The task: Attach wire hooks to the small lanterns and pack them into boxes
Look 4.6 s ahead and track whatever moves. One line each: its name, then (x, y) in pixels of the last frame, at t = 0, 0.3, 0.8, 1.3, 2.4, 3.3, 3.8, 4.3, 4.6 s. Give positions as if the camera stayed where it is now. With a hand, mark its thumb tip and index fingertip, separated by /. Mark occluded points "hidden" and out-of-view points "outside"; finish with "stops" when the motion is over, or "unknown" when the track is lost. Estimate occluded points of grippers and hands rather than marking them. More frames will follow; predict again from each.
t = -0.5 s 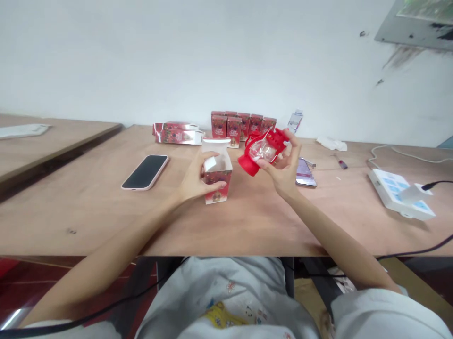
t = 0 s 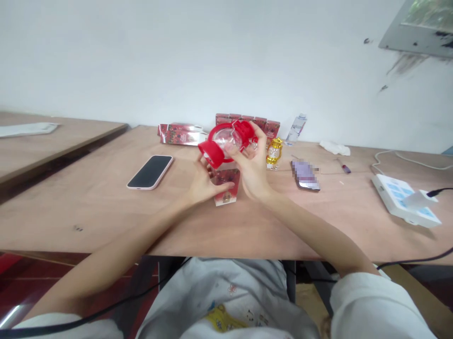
red printed carton: (226, 186) (227, 184) (229, 186) (227, 183) (230, 183) (234, 187) stops
small red lantern: (228, 142) (240, 145) (233, 156) (231, 159) (230, 170) (239, 180) hidden hidden hidden
left hand: (234, 183)/(214, 150) (235, 186)/(212, 160) (236, 188)/(218, 161) (234, 185)/(216, 159) (233, 189)/(214, 152) (235, 198)/(235, 174) (235, 195)/(232, 170) (237, 197)/(231, 165) (238, 210)/(240, 175)
right hand: (212, 152)/(230, 121) (234, 148)/(250, 120) (230, 165)/(225, 137) (233, 162)/(221, 159) (233, 164)/(226, 167) (251, 160)/(248, 132) (234, 174)/(218, 165) (233, 193)/(220, 174) (234, 191)/(220, 172)

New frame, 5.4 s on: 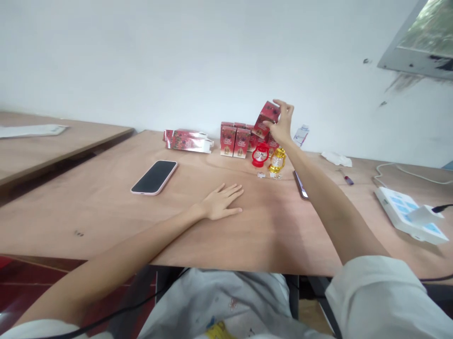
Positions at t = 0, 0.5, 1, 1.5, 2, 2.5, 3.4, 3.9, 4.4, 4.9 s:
red printed carton: (266, 120) (255, 144) stops
small red lantern: (260, 155) (260, 155) (259, 158) (237, 159) (224, 174) (222, 174) (234, 186) (237, 188) (243, 190) (247, 192)
left hand: (241, 211)/(245, 191) (242, 211)/(244, 191) (242, 211)/(244, 191) (243, 192)/(243, 175) (232, 181)/(226, 171) (231, 180)/(223, 170) (231, 193)/(231, 178) (234, 195)/(233, 180) (240, 201)/(234, 182) (239, 205)/(236, 186)
right hand: (264, 121)/(272, 101) (257, 140)/(257, 133) (257, 157)/(256, 150) (248, 158)/(250, 157) (249, 176)/(251, 167) (248, 197)/(245, 188) (250, 203)/(245, 204) (246, 200)/(247, 203) (259, 194)/(254, 194) (256, 195)/(252, 196)

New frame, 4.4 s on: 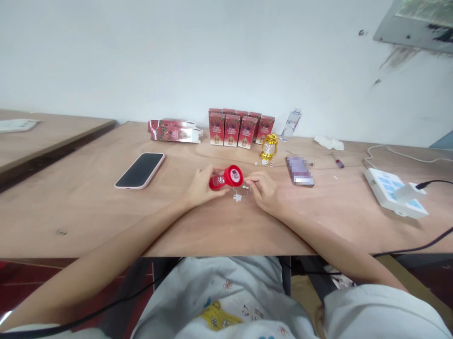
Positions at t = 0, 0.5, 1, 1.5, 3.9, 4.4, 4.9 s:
small red lantern: (225, 179) (228, 180) (227, 185) (216, 180) (221, 178) stops
left hand: (230, 191)/(224, 172) (228, 194)/(225, 176) (223, 196)/(227, 178) (212, 189)/(219, 171) (217, 187)/(222, 171) stops

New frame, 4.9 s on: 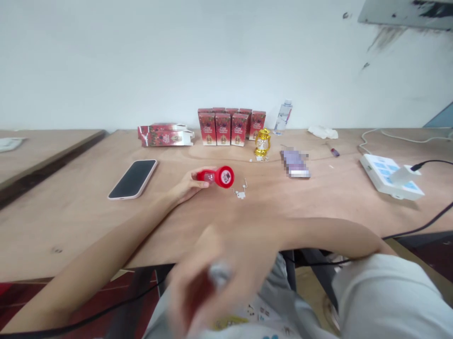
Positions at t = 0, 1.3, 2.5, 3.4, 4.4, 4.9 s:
small red lantern: (216, 177) (221, 176) (221, 176) (222, 178) (219, 169) (219, 168)
left hand: (210, 187)/(215, 171) (213, 183)/(220, 168) (213, 182)/(220, 167) (215, 184)/(222, 169) (213, 176)/(217, 162) (211, 174)/(215, 162)
right hand: (209, 287)/(203, 286) (238, 183)/(232, 184) (242, 188)/(238, 191) (236, 184)/(232, 182) (243, 183)/(235, 161) (240, 195)/(239, 194)

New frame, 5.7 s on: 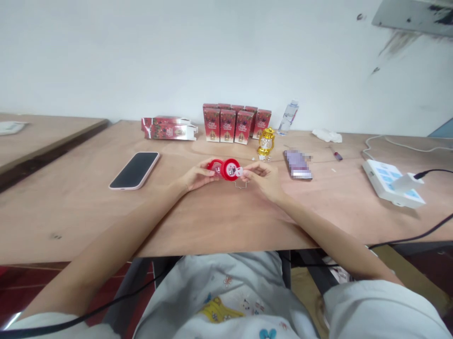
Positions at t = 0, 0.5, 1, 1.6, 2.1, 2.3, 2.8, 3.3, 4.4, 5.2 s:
right hand: (243, 172)/(244, 171) (242, 173)/(242, 170) (241, 173)/(241, 172) (240, 176)/(241, 171) (239, 176)/(240, 177) (240, 177)/(242, 180) (241, 179)/(242, 181) (243, 176)/(243, 179) (236, 183)/(235, 181) (240, 175)/(233, 169)

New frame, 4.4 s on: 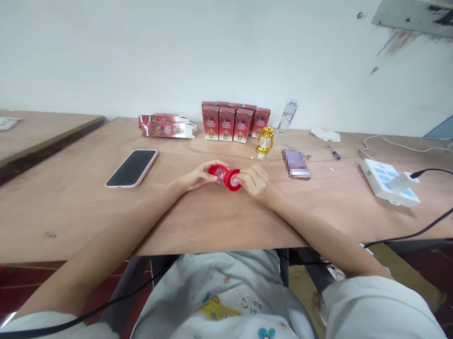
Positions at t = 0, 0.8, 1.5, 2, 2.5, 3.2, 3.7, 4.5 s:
small red lantern: (225, 176) (223, 169) (224, 172) (224, 171) (224, 171) (222, 164) (223, 166) (224, 167)
small white battery cover: (235, 180) (232, 171) (233, 174) (232, 173) (233, 172) (231, 162) (231, 165) (232, 167)
left hand: (218, 181)/(226, 168) (217, 174)/(222, 164) (217, 176)/(224, 165) (218, 176)/(224, 164) (218, 176)/(224, 165) (216, 169)/(221, 159) stops
right hand: (235, 181)/(233, 180) (238, 174)/(232, 168) (240, 176)/(236, 176) (240, 176)/(236, 175) (241, 175)/(237, 175) (251, 162)/(247, 162) (252, 158)/(255, 158) (251, 158)/(254, 159)

